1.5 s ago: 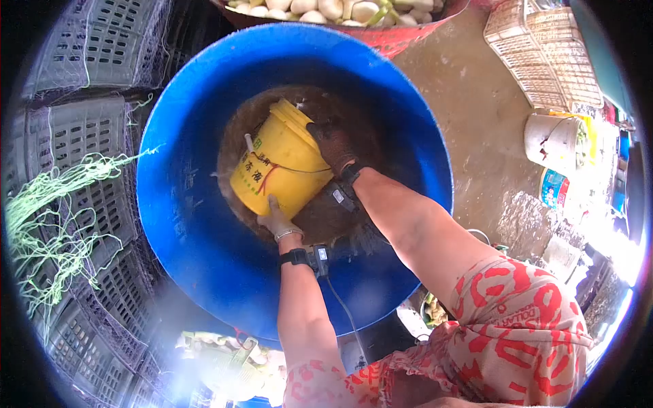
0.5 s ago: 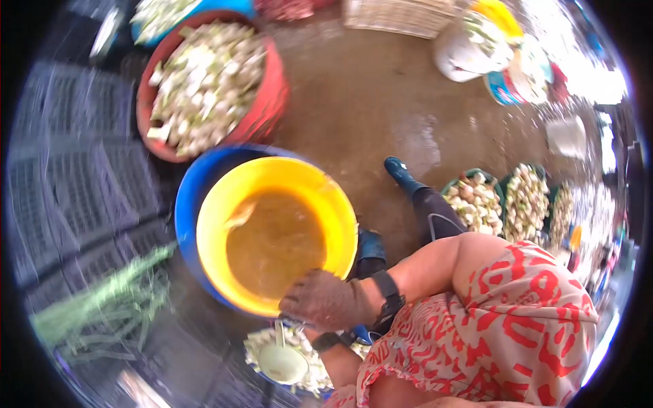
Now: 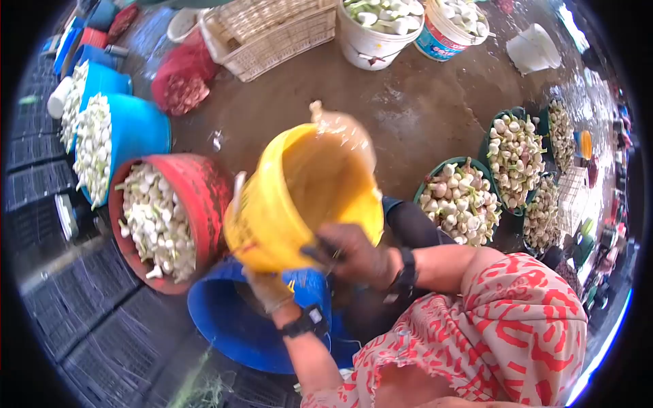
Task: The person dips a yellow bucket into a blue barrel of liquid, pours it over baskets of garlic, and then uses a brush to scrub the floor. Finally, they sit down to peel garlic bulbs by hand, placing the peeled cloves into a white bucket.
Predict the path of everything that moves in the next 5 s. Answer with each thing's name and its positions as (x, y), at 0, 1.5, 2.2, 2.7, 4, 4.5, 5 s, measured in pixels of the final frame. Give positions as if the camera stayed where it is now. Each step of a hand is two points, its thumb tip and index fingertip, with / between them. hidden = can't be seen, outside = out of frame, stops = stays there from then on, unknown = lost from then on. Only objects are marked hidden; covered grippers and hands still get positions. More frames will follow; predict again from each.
yellow bucket with printed characters: (303, 199) (428, 174) stops
large blue plastic barrel: (260, 314) (260, 311) (268, 302) (268, 302) (277, 300) (281, 301) (282, 297)
left hand: (255, 263)/(255, 252) (310, 299)/(294, 294) (262, 363)/(265, 365) (267, 376)/(273, 377) (279, 376)/(281, 376) (300, 378)/(300, 379) (317, 370)/(313, 371)
right hand: (313, 250)/(327, 247) (322, 185)/(319, 179) (244, 276)/(243, 268) (266, 225)/(267, 214) (260, 227)/(261, 216) (258, 222)/(259, 213) (253, 277)/(245, 263)

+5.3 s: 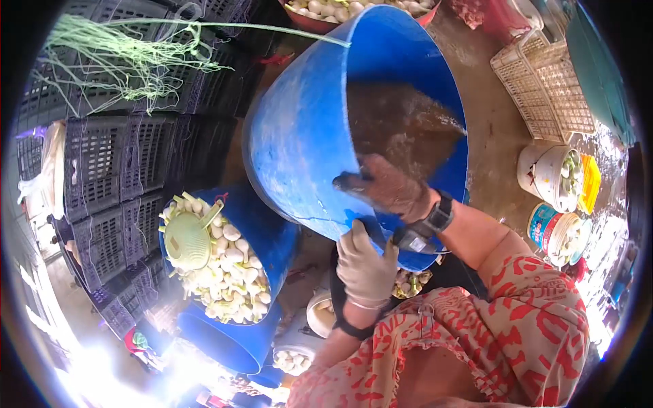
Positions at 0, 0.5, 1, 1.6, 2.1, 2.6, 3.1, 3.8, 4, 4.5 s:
large blue plastic barrel: (352, 138) (359, 140) (303, 144) (422, 132) (546, 157) (544, 141) (489, 134) (341, 134) (329, 130) (358, 93)
left hand: (383, 235)/(359, 223) (251, 144)/(262, 143) (257, 162)/(247, 152) (297, 171)/(293, 184) (518, 192)/(511, 191) (542, 173)/(537, 173) (358, 133)/(346, 133) (250, 135)/(247, 116) (214, 128)/(201, 119) (408, 163)/(389, 143)
right hand: (338, 187)/(335, 178) (327, 216)/(317, 208) (275, 182)/(275, 182) (483, 182)/(480, 172) (548, 211)/(545, 208) (547, 194)/(541, 195) (539, 197)/(532, 195) (392, 198)/(394, 181) (399, 209)/(400, 202) (500, 196)/(502, 200)

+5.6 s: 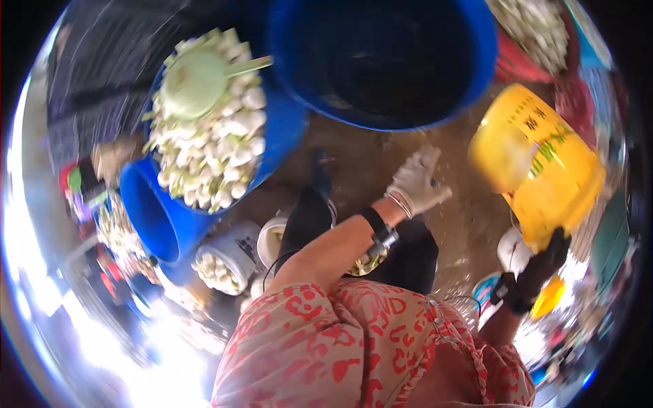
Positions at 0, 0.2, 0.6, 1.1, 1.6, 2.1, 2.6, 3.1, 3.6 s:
yellow bucket with printed characters: (538, 166) (517, 112) (147, 115) (107, 139) (81, 194) (111, 247) (156, 208) (125, 183) (114, 120)
left hand: (444, 187)/(433, 145) (422, 199)/(393, 136) (213, 190)/(207, 158) (164, 183)/(175, 168) (137, 213)/(144, 199) (144, 253)/(149, 253) (169, 215)/(177, 215) (162, 219)/(169, 216) (137, 177)/(147, 163)
right hand: (551, 239)/(558, 226) (568, 234)/(582, 218) (327, 137)/(284, 33) (103, 72)/(115, 43) (57, 194)/(49, 188) (113, 223)/(117, 219) (164, 188)/(167, 186) (129, 212)/(130, 211) (121, 158)/(122, 152)

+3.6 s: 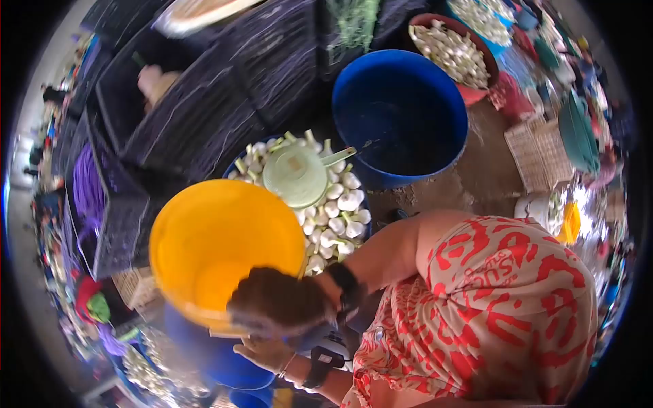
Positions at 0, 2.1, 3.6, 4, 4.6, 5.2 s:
yellow bucket with printed characters: (227, 253) (486, 131) stops
large blue plastic barrel: (400, 115) (375, 131) (472, 135) (457, 158) (523, 200) (534, 213)
left hand: (233, 347)/(238, 322) (406, 204)/(398, 184) (472, 169)/(463, 131) (370, 119)/(365, 128) (559, 184)/(554, 179) (566, 202)/(565, 200)
right hand: (250, 327)/(247, 316) (460, 124)/(457, 124) (460, 139)/(449, 134) (485, 168)/(479, 165) (545, 233)/(542, 231) (536, 257)/(527, 256)

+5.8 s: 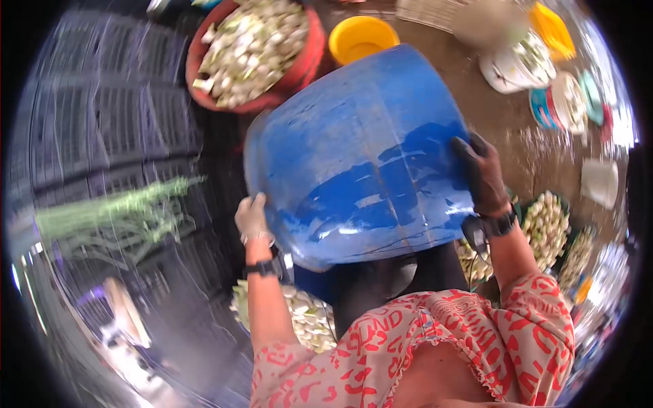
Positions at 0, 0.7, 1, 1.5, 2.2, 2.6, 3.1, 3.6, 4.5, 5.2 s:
yellow bucket with printed characters: (362, 39) (362, 39) (362, 39) (362, 39) (362, 39) (362, 39) (362, 39) (374, 48) (297, 37) (215, 297)
large blue plastic barrel: (359, 163) (340, 169) (321, 173) (290, 184) (283, 188) (290, 187) (277, 191) (276, 185) (279, 201) (279, 201)
left hand: (262, 195)/(260, 200) (274, 214)/(258, 201) (261, 217)/(259, 214) (252, 247)/(249, 248) (298, 256)/(289, 269) (328, 269)/(324, 268) (305, 248)/(308, 261) (338, 167)/(323, 172) (346, 287)/(348, 286) (420, 285)/(421, 279)
right hand: (453, 145)/(448, 147) (307, 178)/(307, 175) (394, 151)/(399, 151) (353, 184)/(356, 172) (358, 155)/(359, 152) (339, 159)/(333, 149) (326, 169)/(325, 166) (377, 74)/(379, 68) (242, 124)/(256, 96) (233, 361)/(213, 363)

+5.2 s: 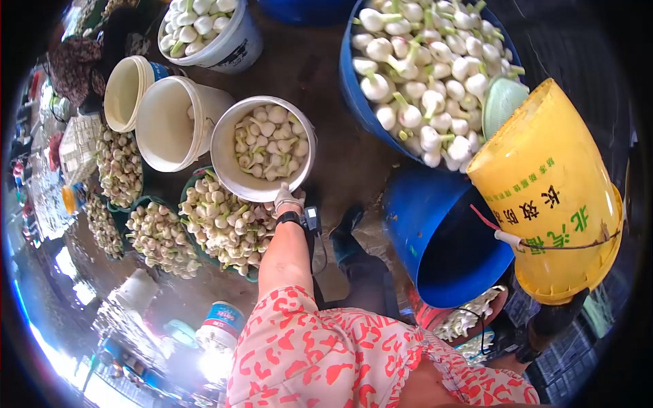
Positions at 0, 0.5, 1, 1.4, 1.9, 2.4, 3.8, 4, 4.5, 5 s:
yellow bucket with printed characters: (551, 194) (504, 59) outside outside outside outside outside outside (133, 189) (188, 280)
left hand: (284, 181)/(285, 183) (285, 191)/(279, 190) (261, 201)/(265, 206) (170, 202)/(174, 203) unknown
right hand: (563, 292)/(582, 283) (597, 147)/(614, 125) outside outside unknown

